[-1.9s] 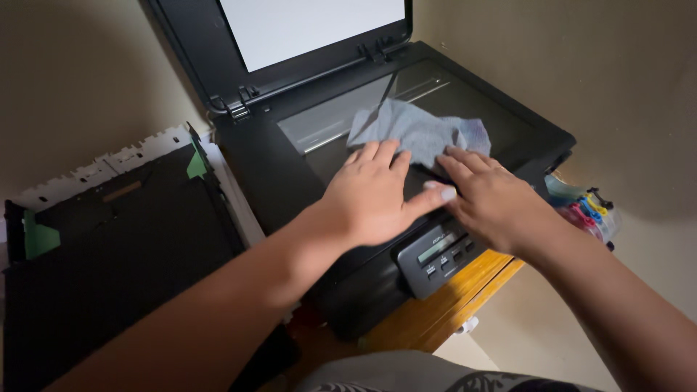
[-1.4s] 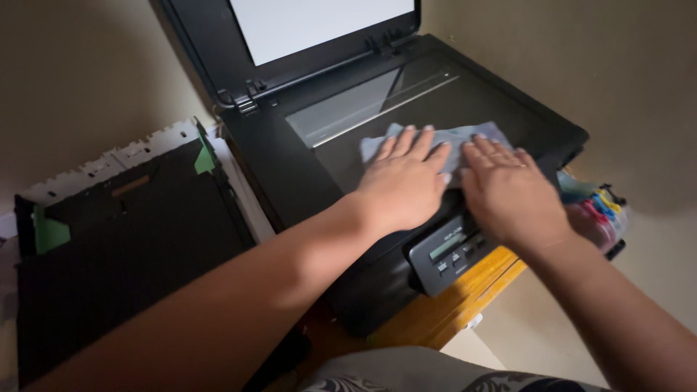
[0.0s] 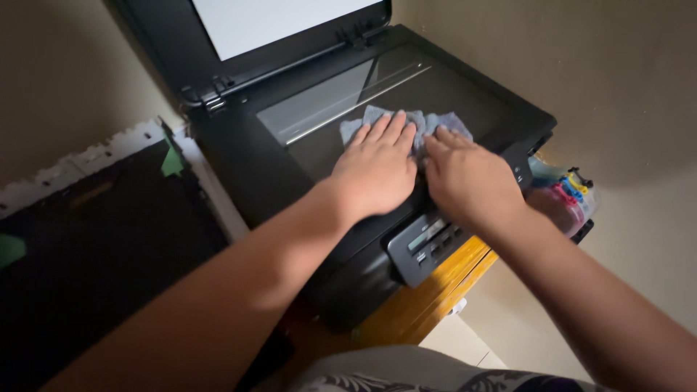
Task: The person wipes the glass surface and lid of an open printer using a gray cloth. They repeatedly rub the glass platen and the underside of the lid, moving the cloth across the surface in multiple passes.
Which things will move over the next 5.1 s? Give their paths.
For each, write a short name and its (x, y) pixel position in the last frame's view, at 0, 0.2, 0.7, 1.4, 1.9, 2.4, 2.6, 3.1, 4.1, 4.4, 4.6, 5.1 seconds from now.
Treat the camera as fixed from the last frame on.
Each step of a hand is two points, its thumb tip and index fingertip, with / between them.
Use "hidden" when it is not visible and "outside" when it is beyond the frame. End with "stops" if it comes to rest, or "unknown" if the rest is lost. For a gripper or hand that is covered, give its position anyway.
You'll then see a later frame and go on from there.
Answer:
gray cloth: (416, 131) (395, 162) (351, 135) (340, 71) (352, 123) (340, 216) (338, 199) (338, 111) (355, 112) (382, 154) (382, 170) (376, 122)
left hand: (409, 159)/(408, 122) (392, 199)/(391, 157) (358, 171)/(349, 134) (346, 91)/(339, 64) (358, 158)/(349, 121) (354, 264)/(340, 210) (349, 244)/(335, 195) (346, 139)/(336, 104) (364, 143)/(355, 107) (386, 192)/(378, 147) (392, 217)/(381, 169) (381, 164)/(369, 126)
right hand: (432, 161)/(431, 138) (414, 203)/(411, 173) (372, 163)/(363, 136) (357, 88)/(350, 66) (375, 152)/(365, 124) (372, 250)/(358, 214) (366, 232)/(354, 197) (361, 134)/(349, 109) (381, 142)/(371, 113) (404, 190)/(393, 152) (411, 212)/(399, 177) (390, 165)/(382, 129)

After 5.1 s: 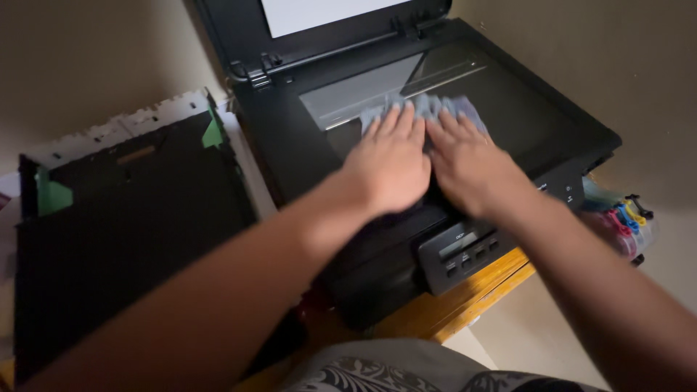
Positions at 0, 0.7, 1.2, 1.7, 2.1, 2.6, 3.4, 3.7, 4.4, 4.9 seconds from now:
gray cloth: (424, 112) (419, 31) (427, 58) (425, 135) (385, 162) (326, 72) (370, 135) (391, 172) (505, 99) (444, 32)
left hand: (422, 156)/(414, 116) (424, 61)/(418, 30) (427, 104)/(418, 65) (419, 208)/(413, 152) (379, 221)/(372, 182) (340, 115)/(324, 81) (385, 198)/(365, 146) (404, 246)/(385, 186) (502, 141)/(499, 103) (451, 63)/(442, 38)
right hand: (432, 159)/(428, 120) (431, 54)/(429, 30) (436, 102)/(433, 83) (432, 200)/(440, 158) (396, 215)/(389, 175) (348, 104)/(342, 76) (393, 182)/(386, 143) (411, 230)/(404, 183) (518, 148)/(508, 119) (454, 66)/(447, 50)

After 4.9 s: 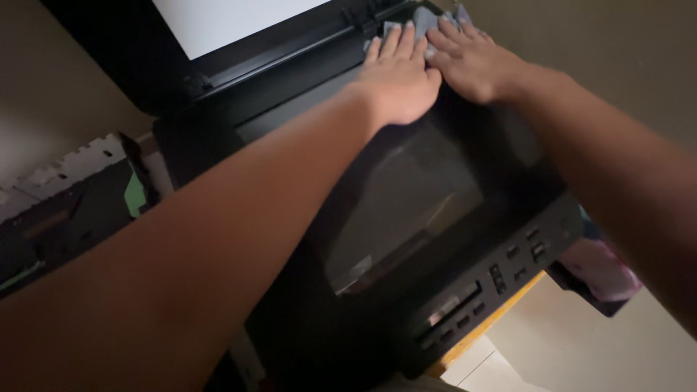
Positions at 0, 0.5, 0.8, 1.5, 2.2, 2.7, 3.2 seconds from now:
gray cloth: (423, 26) (386, 57) (366, 119) (265, 309) (195, 130) (355, 256) (524, 205)
left hand: (433, 70)/(420, 35) (397, 109)/(380, 65) (375, 187)/(356, 134) outside/(260, 318) (235, 187)/(204, 139) (388, 353)/(357, 270) (404, 365)/(392, 275)
right hand: (439, 69)/(428, 46) (402, 99)/(394, 67) (379, 168)/(376, 125) (300, 377)/(286, 301) (223, 172)/(225, 128) (382, 311)/(373, 269) (579, 228)/(572, 197)

